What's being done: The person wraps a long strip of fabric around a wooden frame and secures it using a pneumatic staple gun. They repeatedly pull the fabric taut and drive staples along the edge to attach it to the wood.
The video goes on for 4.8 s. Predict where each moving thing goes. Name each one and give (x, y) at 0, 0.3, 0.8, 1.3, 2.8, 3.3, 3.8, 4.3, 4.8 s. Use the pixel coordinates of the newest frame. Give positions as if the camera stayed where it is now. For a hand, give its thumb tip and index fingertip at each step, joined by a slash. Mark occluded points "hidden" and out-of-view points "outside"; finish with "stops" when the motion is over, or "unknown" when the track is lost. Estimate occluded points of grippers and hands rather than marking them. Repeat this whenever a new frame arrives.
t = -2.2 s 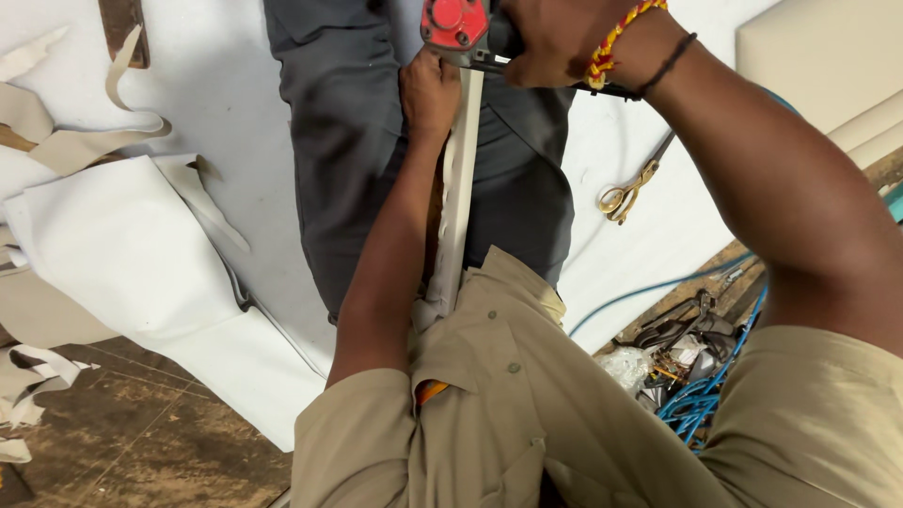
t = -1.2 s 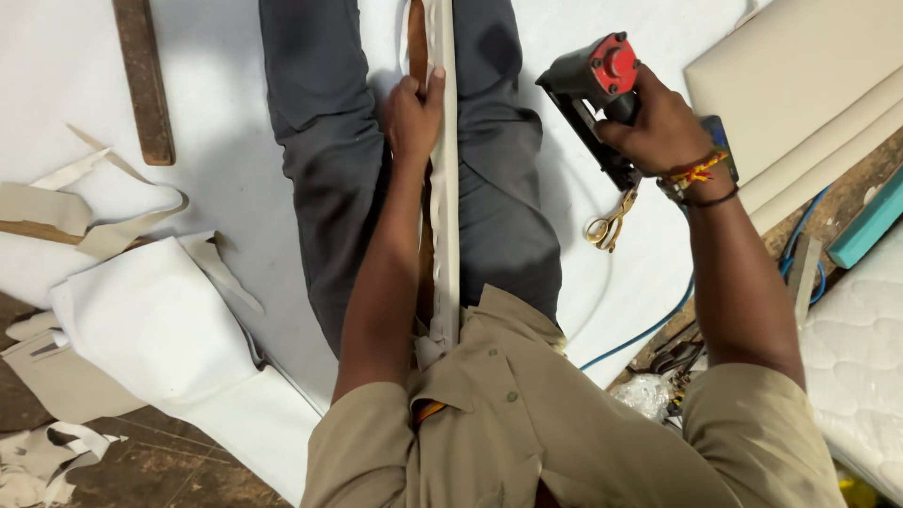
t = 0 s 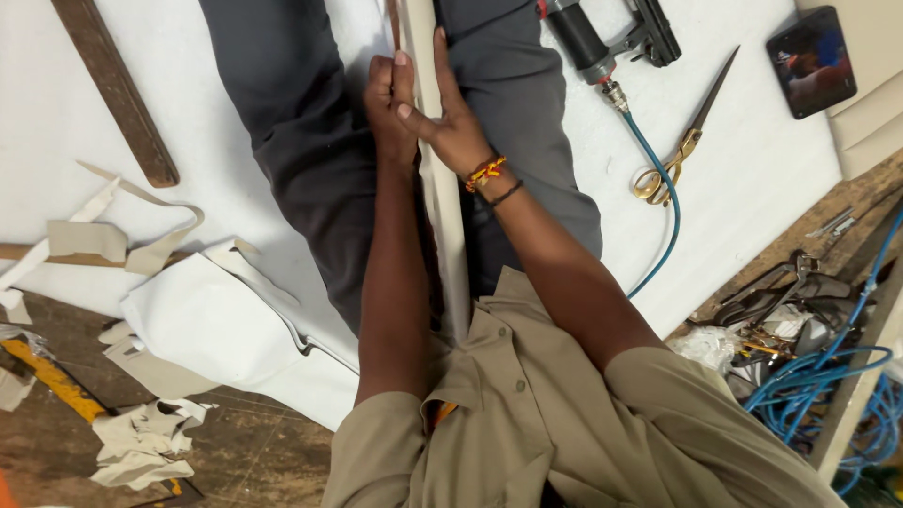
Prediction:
red and black pneumatic staple gun: (601, 31) (601, 31) (595, 0) (510, 14) (634, 60) (634, 60) (634, 60) (625, 38) outside
wooden plank wrapped in beige fabric: (433, 162) (433, 161) (447, 154) (453, 153) (426, 144) (429, 162) (429, 158) (446, 160) (452, 146)
left hand: (399, 52)/(403, 84) (400, 54)/(405, 81) (415, 45)/(423, 59) (425, 41)/(430, 63) (397, 119)/(405, 153) (398, 131)/(418, 158) (397, 126)/(419, 150) (425, 112)/(421, 159) (442, 101)/(447, 113)
right hand: (403, 110)/(442, 37) (425, 118)/(444, 42) (550, 37)/outside (555, 42)/outside (435, 199)/(468, 137) (414, 221)/(444, 139) (411, 190)/(430, 106) (549, 36)/(577, 6) outside

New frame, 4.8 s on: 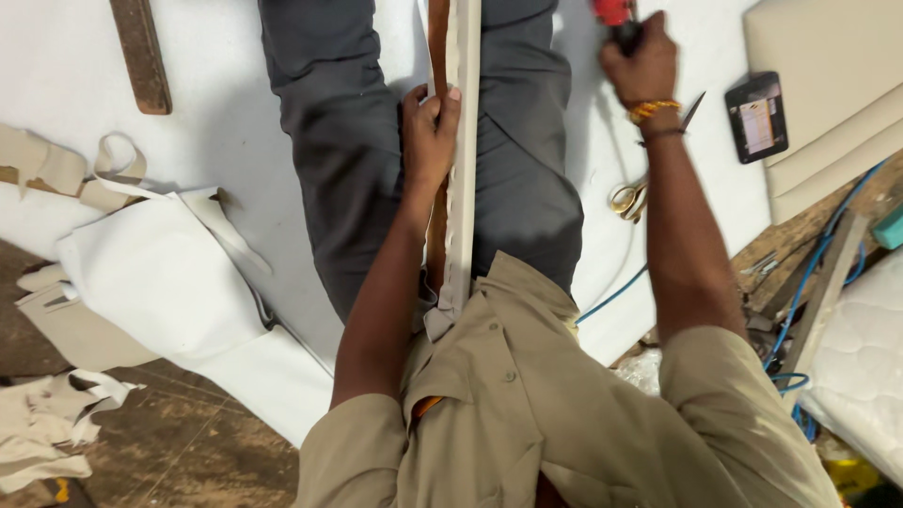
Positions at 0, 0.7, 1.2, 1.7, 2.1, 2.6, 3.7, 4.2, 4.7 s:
red and black pneumatic staple gun: (619, 23) (456, 96) (536, 63) (476, 112) (438, 122) (625, 51) (655, 140) stops
wooden plank wrapped in beige fabric: (457, 138) (471, 160) (474, 140) (473, 161) (470, 167) (461, 124) outside outside outside
left hand: (457, 92)/(456, 108) (461, 106)/(454, 84) (465, 93)/(462, 106) (466, 127)/(459, 130) (461, 131)/(456, 116) (453, 109)/(435, 95) (434, 6)/outside (467, 60)/outside (575, 260)/(586, 191)
right hand: (607, 35)/(638, 25) (500, 131)/(513, 96) (560, 112)/(559, 58) (513, 153)/(523, 117) (499, 150)/(518, 127) (609, 100)/(643, 65) (498, 92)/(486, 44) (507, 100)/(530, 17) outside

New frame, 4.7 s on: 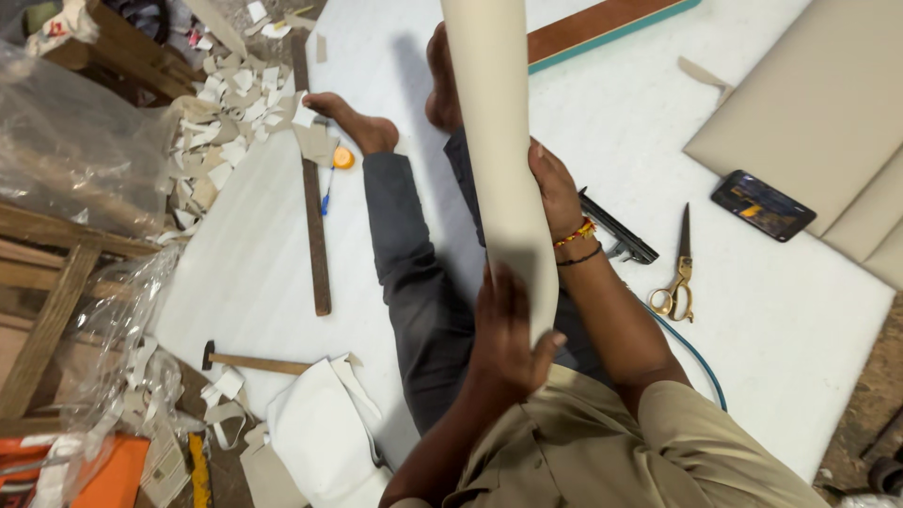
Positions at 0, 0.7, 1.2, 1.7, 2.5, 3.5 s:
wooden plank wrapped in beige fabric: (504, 169) (413, 172) (422, 238) (479, 284) (493, 337) (471, 351)
left hand: (559, 335)/(520, 275) (421, 250)/(383, 196) (436, 261)/(417, 198) (461, 334)/(469, 263) (499, 352)/(506, 300) (476, 353)/(471, 317)
right hand: (538, 143)/(495, 145) (437, 275)/(452, 236) (454, 308)/(456, 273) (553, 236)/(514, 204) (540, 250)/(515, 227) (511, 262)/(507, 241)

